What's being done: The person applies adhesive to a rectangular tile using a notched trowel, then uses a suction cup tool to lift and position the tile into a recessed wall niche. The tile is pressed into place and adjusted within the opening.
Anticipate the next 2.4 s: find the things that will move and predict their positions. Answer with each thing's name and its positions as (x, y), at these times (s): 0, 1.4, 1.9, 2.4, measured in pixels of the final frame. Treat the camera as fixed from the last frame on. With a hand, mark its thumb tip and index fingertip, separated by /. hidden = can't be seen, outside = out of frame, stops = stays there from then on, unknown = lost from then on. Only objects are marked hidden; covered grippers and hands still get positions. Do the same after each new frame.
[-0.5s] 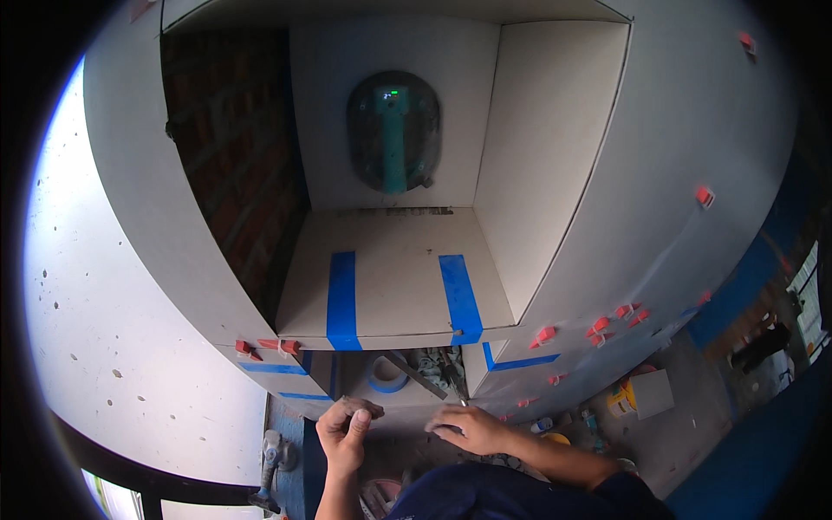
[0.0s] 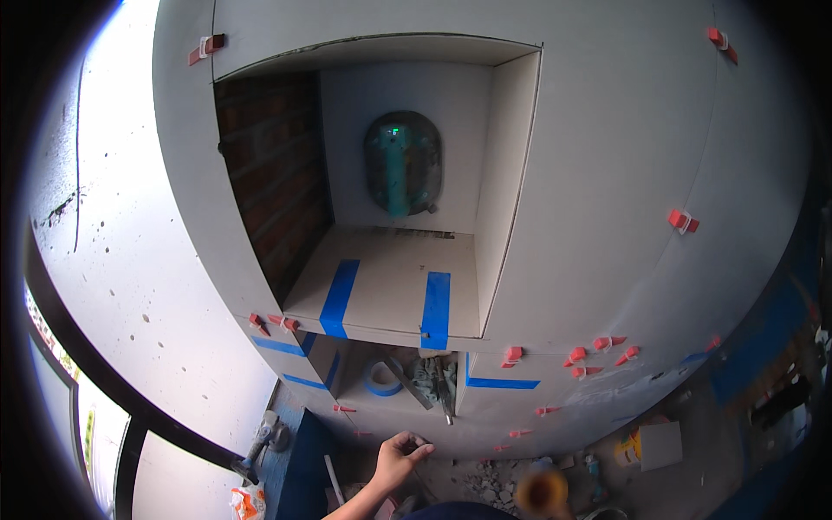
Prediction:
left hand: (431, 447)/(425, 449) (291, 441)/(334, 407) (378, 482)/(394, 481) (417, 475)/(428, 471)
right hand: (533, 490)/(531, 491) outside outside (534, 516)/(532, 518)

